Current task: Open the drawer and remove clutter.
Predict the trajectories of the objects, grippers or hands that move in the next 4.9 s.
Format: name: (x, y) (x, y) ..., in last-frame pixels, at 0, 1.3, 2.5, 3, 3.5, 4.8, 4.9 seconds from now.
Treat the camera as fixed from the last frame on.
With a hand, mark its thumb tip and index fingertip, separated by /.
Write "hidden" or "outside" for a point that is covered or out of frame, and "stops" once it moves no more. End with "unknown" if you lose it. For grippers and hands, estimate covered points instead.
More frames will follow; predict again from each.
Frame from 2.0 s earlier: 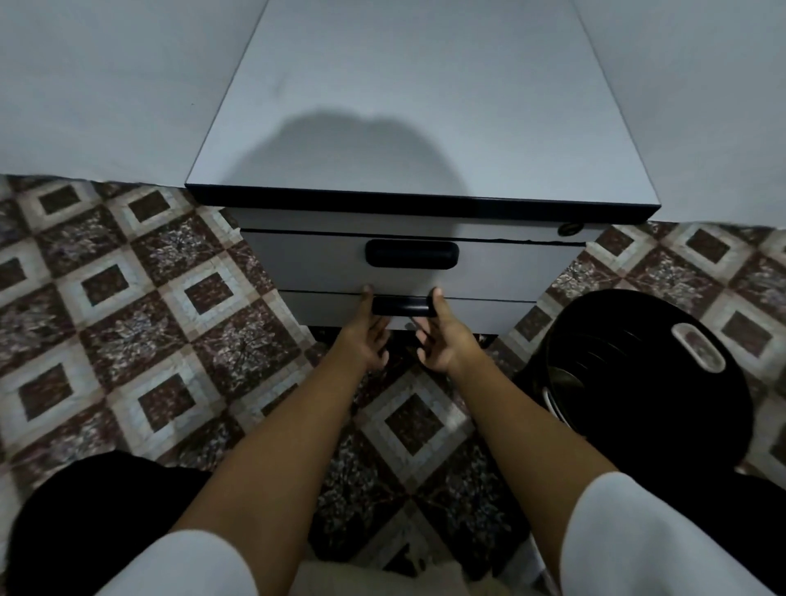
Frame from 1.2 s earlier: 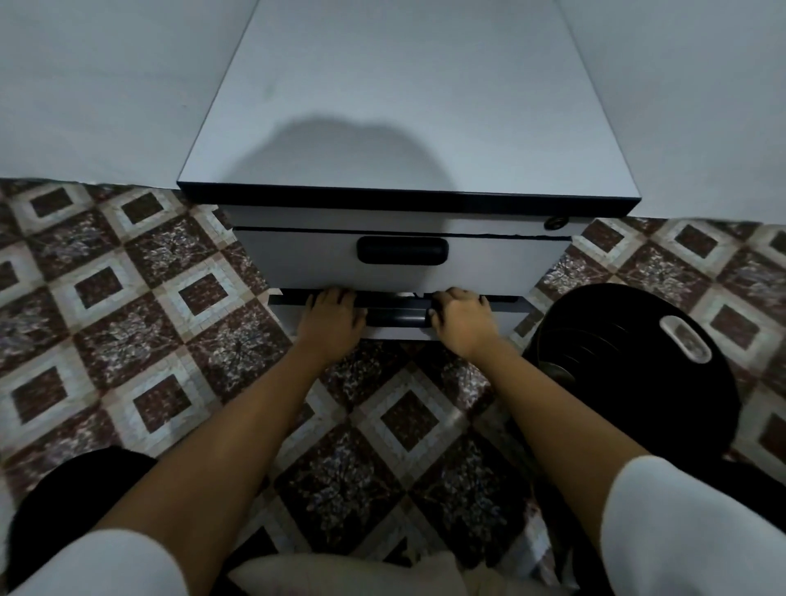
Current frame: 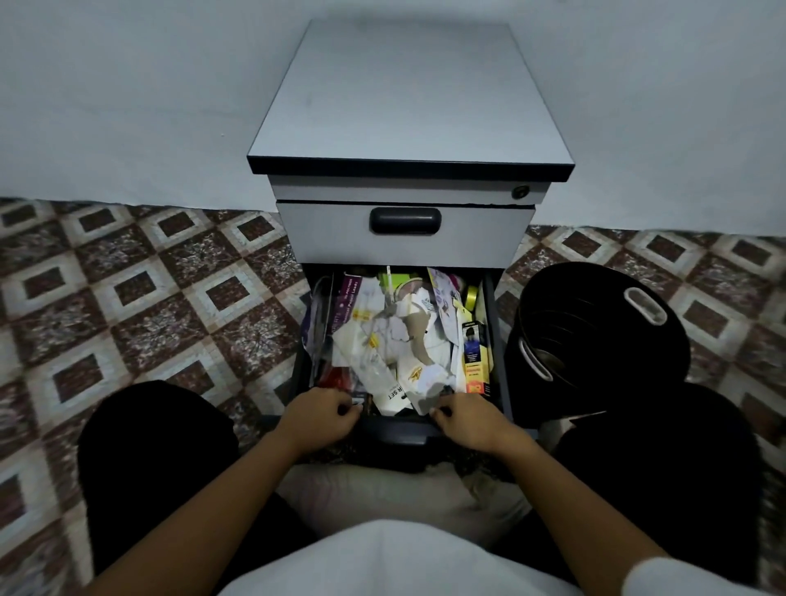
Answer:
left hand: (359, 402)/(334, 422) (336, 325)/(334, 327) (372, 340)/(334, 326) (351, 335)/(332, 317) (372, 329)/(341, 333) (377, 321)/(329, 311) (384, 331)/(330, 310)
right hand: (431, 405)/(431, 413) (449, 330)/(448, 324) (420, 361)/(468, 348) (457, 352)/(455, 334) (432, 334)/(448, 353) (413, 336)/(440, 310) (414, 334)/(439, 309)

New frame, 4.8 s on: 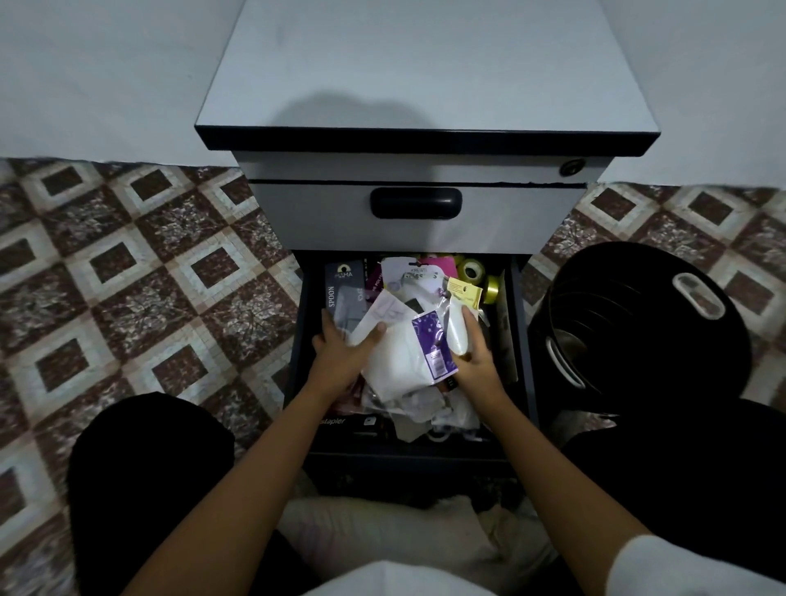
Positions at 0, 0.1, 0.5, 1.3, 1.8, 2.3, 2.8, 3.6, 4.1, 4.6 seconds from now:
left hand: (381, 325)/(325, 307) (389, 336)/(326, 307) (400, 336)/(331, 308) (393, 332)/(344, 301) (392, 338)/(339, 305) (394, 334)/(338, 304) (391, 334)/(334, 286) (395, 340)/(375, 293) (408, 341)/(386, 296) (408, 321)/(391, 279)
right hand: (424, 345)/(456, 307) (426, 343)/(455, 307) (416, 345)/(455, 301) (426, 346)/(456, 296) (427, 349)/(462, 300) (427, 348)/(456, 298) (433, 345)/(465, 297) (423, 344)/(443, 300) (423, 349)/(447, 304) (438, 330)/(460, 283)

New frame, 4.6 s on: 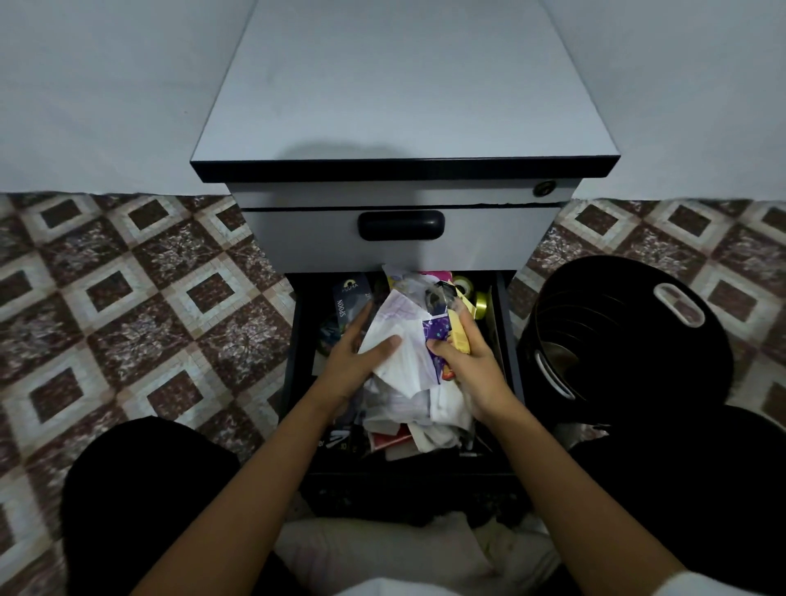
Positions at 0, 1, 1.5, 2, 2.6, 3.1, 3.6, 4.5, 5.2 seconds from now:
bundle of wrappers and paper packaging: (409, 356) (446, 354) (486, 364) (578, 364) (636, 330) (598, 342) (591, 350) (602, 351) (602, 351)
bunch of stapler boxes and cards: hidden hidden (367, 345) (367, 345) (367, 345) (367, 345) (367, 345) (378, 382) (390, 392)
left hand: (397, 338)/(380, 298) (456, 342)/(422, 283) (503, 356)/(478, 288) (626, 357)/(600, 276) (680, 310)/(660, 262) (619, 321)/(601, 288) (600, 300)/(592, 285) (358, 348)/(334, 320) (349, 385)/(356, 374)
right hand: (427, 346)/(448, 300) (479, 353)/(511, 297) (529, 367)/(570, 309) (642, 379)/(689, 322) (709, 335)/(748, 308) (650, 332)/(680, 319) (659, 341)/(659, 332) (399, 345)/(417, 344) (415, 362)/(415, 361)

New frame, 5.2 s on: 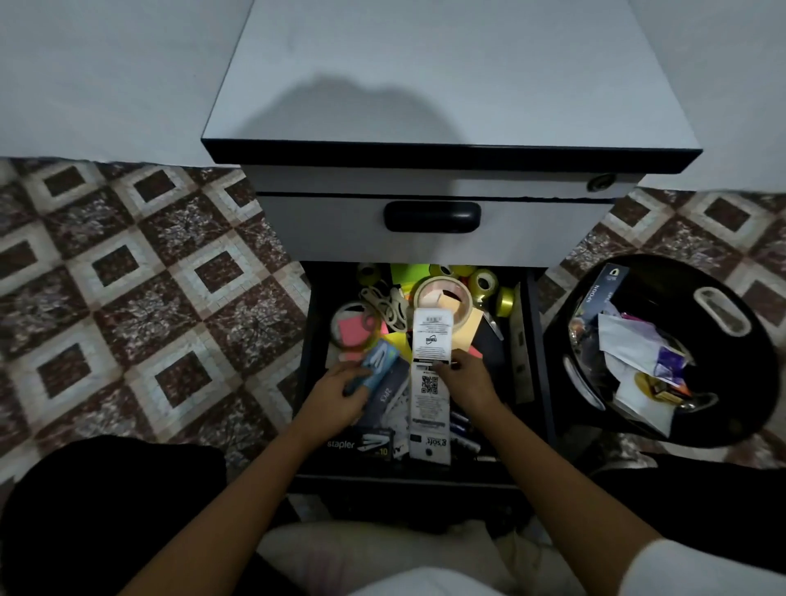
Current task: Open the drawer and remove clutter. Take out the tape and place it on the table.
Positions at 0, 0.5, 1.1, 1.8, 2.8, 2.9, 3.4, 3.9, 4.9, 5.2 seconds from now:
bunch of stapler boxes and cards: (405, 387) (397, 387) (399, 378) (401, 386) (401, 383) (404, 382) (462, 377) (634, 338) (634, 337) (623, 332)
white stapler set backing card: (521, 350) (521, 350) (521, 350) (521, 350) (524, 334) (529, 336) (569, 353) (724, 349) (669, 356) (669, 356)
left hand: (366, 383)/(372, 371) (377, 456)/(359, 366) (404, 415)/(360, 355) (408, 403)/(387, 354) (397, 400)/(387, 352) (400, 396)/(388, 348) (460, 388)/(451, 333) (642, 345)/(633, 283) (597, 302)/(595, 290) (489, 324)/(492, 315)
right hand: (435, 361)/(435, 359) (408, 416)/(419, 399) (413, 372)/(412, 374) (415, 383)/(404, 374) (537, 379)/(545, 334) (547, 379)/(557, 337) (599, 384)/(598, 365) (765, 389)/(769, 362) (650, 357)/(655, 341) (529, 363)/(525, 347)

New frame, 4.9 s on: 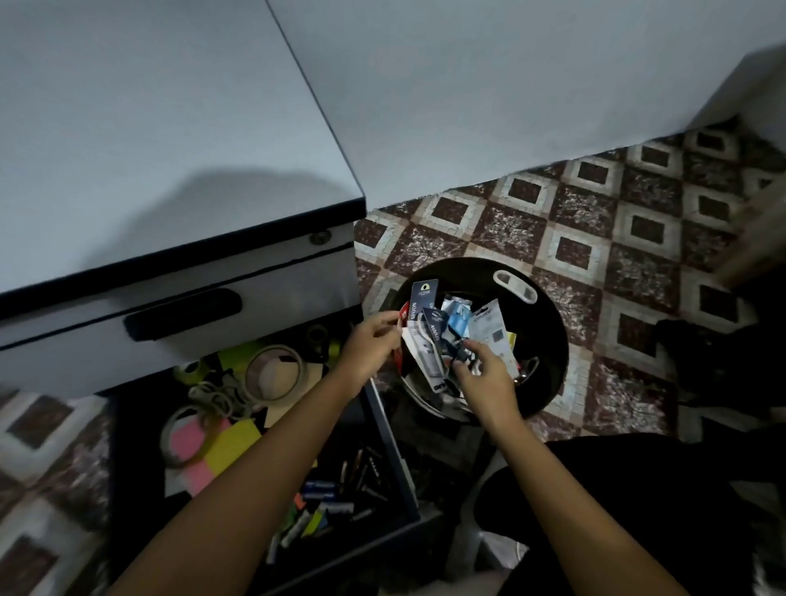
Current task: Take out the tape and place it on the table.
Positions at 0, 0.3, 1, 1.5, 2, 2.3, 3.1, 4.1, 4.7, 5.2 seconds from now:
wide cream masking tape roll: (275, 375) (275, 375) (267, 375) (280, 378) (250, 408) (101, 328) outside outside outside outside
large clear yellowish tape roll: (190, 435) (190, 435) (189, 433) (194, 426) (202, 426) (124, 407) outside outside outside outside
left hand: (398, 326)/(399, 312) (309, 385)/(314, 372) (205, 459)/(184, 445) (224, 434)/(187, 399) (234, 457)/(196, 407) (151, 453)/(117, 352) outside outside (0, 352)/(8, 317) (215, 521)/(223, 502)
right hand: (457, 358)/(462, 339) (351, 411)/(347, 394) (247, 409)/(286, 339) (254, 412)/(301, 352) (218, 455)/(264, 354) (42, 383)/(104, 241) outside/(21, 71) outside (63, 342)/(63, 289) (292, 510)/(292, 480)

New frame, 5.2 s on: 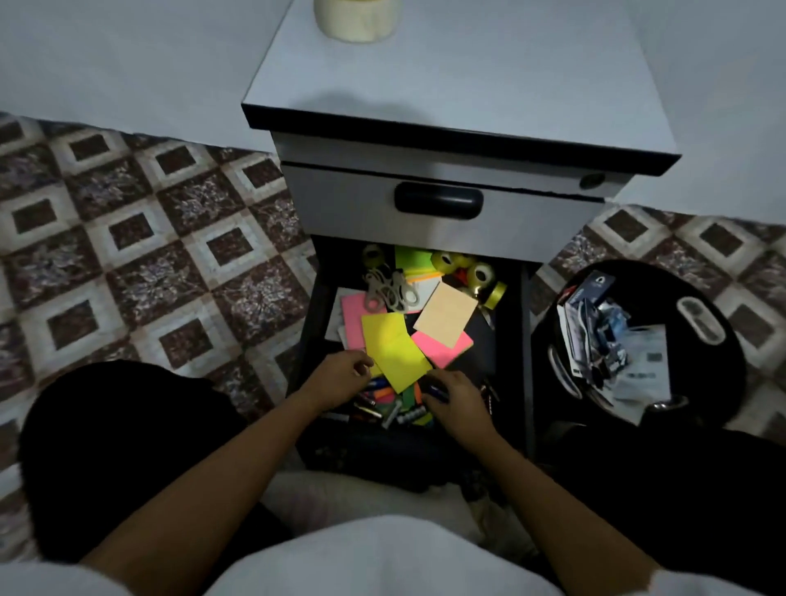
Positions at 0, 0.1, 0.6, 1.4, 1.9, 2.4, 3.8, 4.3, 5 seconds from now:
small yellow tape roll: (495, 295) (495, 295) (495, 295) (480, 304) (479, 335) (464, 360) (391, 48) (378, 56) (369, 51)
small yellow tape roll: (447, 261) (447, 261) (447, 261) (447, 261) (465, 267) (429, 315) (328, 49) (321, 49) (311, 44)
left hand: (365, 372)/(370, 364) (368, 391)/(370, 379) (373, 410)/(372, 397) (437, 297)/(448, 271) (474, 297)/(481, 275) (423, 352)/(437, 335) (346, 52)/(323, 18) (337, 50)/outside (436, 326)/(430, 312)
right hand: (423, 398)/(425, 377) (424, 398)/(429, 372) (422, 406)/(425, 376) (471, 319)/(469, 299) (467, 367)/(465, 351) (462, 382)/(470, 360) (373, 44)/outside (369, 55)/outside (462, 329)/(474, 312)

